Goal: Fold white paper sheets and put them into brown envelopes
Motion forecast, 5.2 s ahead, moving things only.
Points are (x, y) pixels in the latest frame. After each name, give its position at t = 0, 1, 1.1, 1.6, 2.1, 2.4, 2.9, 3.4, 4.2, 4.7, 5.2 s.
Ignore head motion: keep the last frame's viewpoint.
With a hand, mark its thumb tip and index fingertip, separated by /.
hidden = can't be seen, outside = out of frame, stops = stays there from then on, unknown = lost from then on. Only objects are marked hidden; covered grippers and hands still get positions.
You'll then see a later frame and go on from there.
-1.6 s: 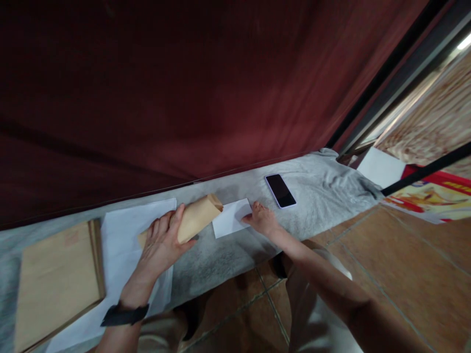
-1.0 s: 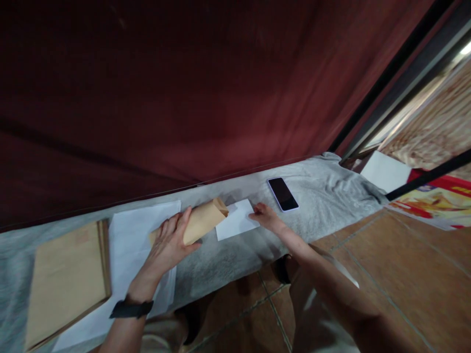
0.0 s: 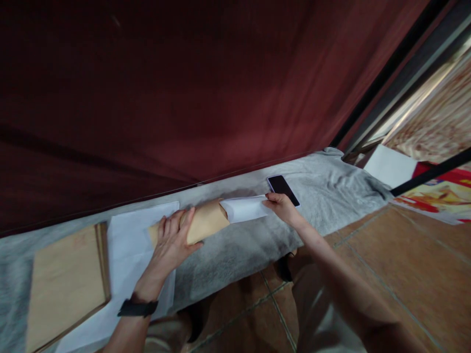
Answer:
brown envelope: (194, 224) (203, 225) (204, 225) (211, 225) (210, 224) (211, 223) (211, 222) (226, 196) (221, 212) stops
small folded white paper: (246, 208) (241, 216) (242, 217) (243, 214) (240, 211) (239, 210) (240, 208) hidden hidden hidden hidden
left hand: (200, 238)/(192, 209) (208, 238)/(203, 208) (209, 239)/(204, 209) (217, 244)/(210, 209) (216, 240)/(211, 210) (218, 240)/(211, 209) (220, 241)/(210, 209) (221, 224)/(213, 216) (222, 239)/(217, 225) (216, 243)/(208, 224) (222, 246)/(228, 237)
right hand: (261, 203)/(267, 208) (245, 214)/(246, 219) (242, 216)/(244, 223) (240, 216)/(240, 221) (239, 216)/(237, 222) (239, 216)/(236, 220) (239, 216)/(239, 205) (247, 211)/(249, 209) (240, 235)/(241, 230) (237, 241)/(227, 233) (237, 242)/(227, 236)

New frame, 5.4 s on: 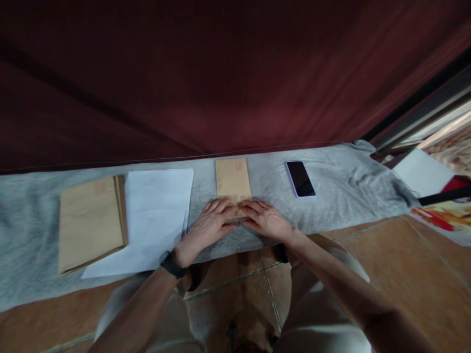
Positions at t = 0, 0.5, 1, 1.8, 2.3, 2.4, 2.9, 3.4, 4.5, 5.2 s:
brown envelope: (233, 186) (233, 186) (233, 185) (233, 188) (233, 190) (233, 188) (235, 187) (234, 187) (256, 168) (233, 188)
left hand: (234, 225)/(239, 211) (231, 214)/(237, 214) (233, 216)/(234, 218) (236, 171)/(238, 160) (242, 189)/(249, 181) (242, 195)/(250, 188) (230, 211)/(239, 205) (229, 225)/(235, 218) (207, 186)/(202, 176) (228, 204)/(221, 185)
right hand: (245, 223)/(238, 210) (248, 213)/(242, 212) (245, 204)/(241, 206) (242, 214)/(240, 214) (243, 213)/(241, 215) (242, 213)/(241, 215) (243, 212)/(240, 214) (240, 217)/(237, 215) (265, 187)/(264, 181) (253, 212)/(251, 206)

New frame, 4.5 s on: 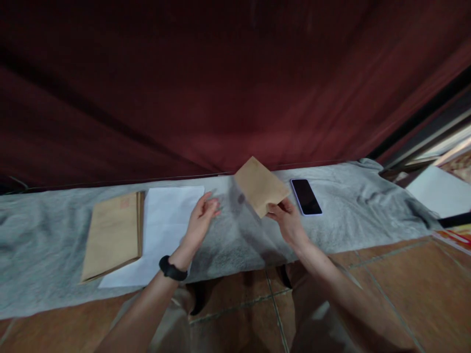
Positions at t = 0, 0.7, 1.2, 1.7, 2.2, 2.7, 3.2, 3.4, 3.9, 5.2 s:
brown envelope: (261, 186) (240, 205) (240, 210) (241, 211) (243, 211) (242, 210) (242, 207) (242, 206) (242, 200) (238, 199)
left hand: (216, 203)/(212, 193) (234, 220)/(229, 201) (230, 217)/(226, 205) (245, 194)/(247, 182) (252, 220)/(257, 207) (257, 259)/(264, 239) (251, 243)/(260, 231) (252, 241)/(260, 230) (253, 235)/(255, 219) (206, 200)/(212, 199)
right hand: (269, 204)/(269, 198) (258, 229)/(257, 223) (261, 231)/(255, 220) (260, 230)/(255, 224) (265, 221)/(257, 220) (266, 220)/(260, 218) (262, 226)/(259, 227) (259, 227)/(260, 223) (259, 226)/(259, 217) (263, 223)/(256, 210)

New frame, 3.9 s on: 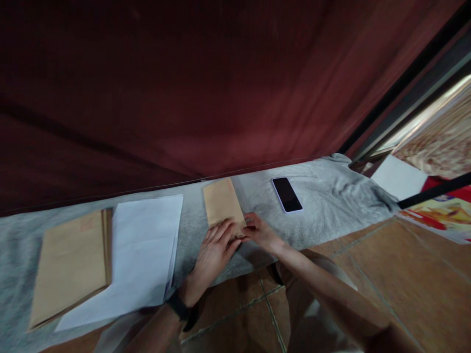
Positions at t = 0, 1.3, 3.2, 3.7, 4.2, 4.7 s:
brown envelope: (223, 206) (219, 205) (218, 222) (216, 217) (233, 194) (261, 202)
left hand: (237, 240)/(238, 224) (185, 210)/(191, 208) (208, 228)/(195, 213) (216, 228)/(213, 222) (230, 229)/(231, 224) (260, 226)/(255, 223)
right hand: (243, 230)/(243, 221) (247, 227)/(239, 214) (237, 249)/(233, 244) (233, 249)/(227, 233) (250, 214)/(247, 217) (270, 221)/(269, 231)

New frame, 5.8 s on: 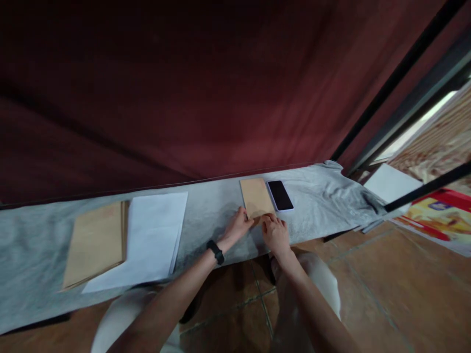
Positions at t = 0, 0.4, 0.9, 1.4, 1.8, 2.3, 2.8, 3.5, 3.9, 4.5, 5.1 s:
white paper sheet: (150, 237) (150, 237) (150, 237) (150, 237) (150, 237) (147, 236) (153, 233) (201, 218) (207, 210) (202, 187) (210, 221)
left hand: (251, 222)/(250, 217) (186, 230)/(190, 216) (176, 227)/(177, 214) (151, 227)/(142, 214) (119, 241)/(120, 226) (114, 246)/(118, 230) (116, 240)/(113, 233) (182, 215)/(175, 204) (184, 208)/(184, 199) (171, 202)/(165, 191) (177, 239)/(197, 228)
right hand: (265, 224)/(262, 220) (265, 224)/(263, 221) (262, 227)/(262, 222) (213, 231)/(211, 229) (165, 235)/(180, 224) (174, 229)/(177, 231) (181, 225)/(184, 226) (221, 211)/(226, 212) (224, 200)/(225, 198) (228, 194)/(229, 193) (240, 233)/(221, 226)

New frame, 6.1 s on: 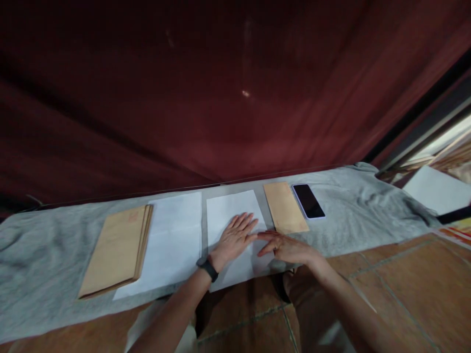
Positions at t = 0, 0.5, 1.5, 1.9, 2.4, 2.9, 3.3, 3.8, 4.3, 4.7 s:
white paper sheet: (237, 234) (237, 235) (235, 234) (234, 227) (231, 221) stops
left hand: (254, 236)/(258, 222) (234, 215)/(234, 205) (221, 263)/(222, 260) (210, 237)/(209, 241) (208, 224)/(206, 225) (211, 222)/(209, 227) (210, 222)/(209, 227) (209, 223)/(205, 223) (210, 223)/(206, 223) (210, 223)/(205, 218)

